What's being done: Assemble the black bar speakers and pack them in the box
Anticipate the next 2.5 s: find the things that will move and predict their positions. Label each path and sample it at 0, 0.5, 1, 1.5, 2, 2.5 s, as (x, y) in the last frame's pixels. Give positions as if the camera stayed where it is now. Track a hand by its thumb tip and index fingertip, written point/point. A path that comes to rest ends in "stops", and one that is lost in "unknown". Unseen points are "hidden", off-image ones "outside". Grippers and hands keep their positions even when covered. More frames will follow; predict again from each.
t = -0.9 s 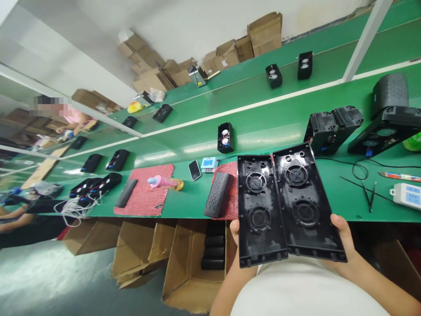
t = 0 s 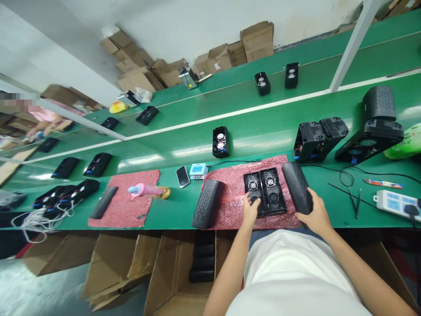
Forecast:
black speaker shell with two round grilles: (255, 193) (255, 195) (257, 200) (254, 210) (251, 213) (248, 220)
black speaker shell with two round grilles: (273, 190) (273, 191) (278, 193) (290, 207) (284, 209) (276, 215)
black curved textured speaker cover: (298, 187) (310, 191) stops
left hand: (258, 196)/(251, 191) (249, 194)/(250, 194) (250, 194)/(255, 195) (235, 202)/(248, 198) (231, 208)/(244, 202) (232, 213)/(248, 204)
right hand: (297, 212)/(307, 188) (283, 196)/(287, 186) (281, 194)/(279, 189) (301, 201)/(285, 199) (294, 201)/(278, 201) (284, 209)/(269, 201)

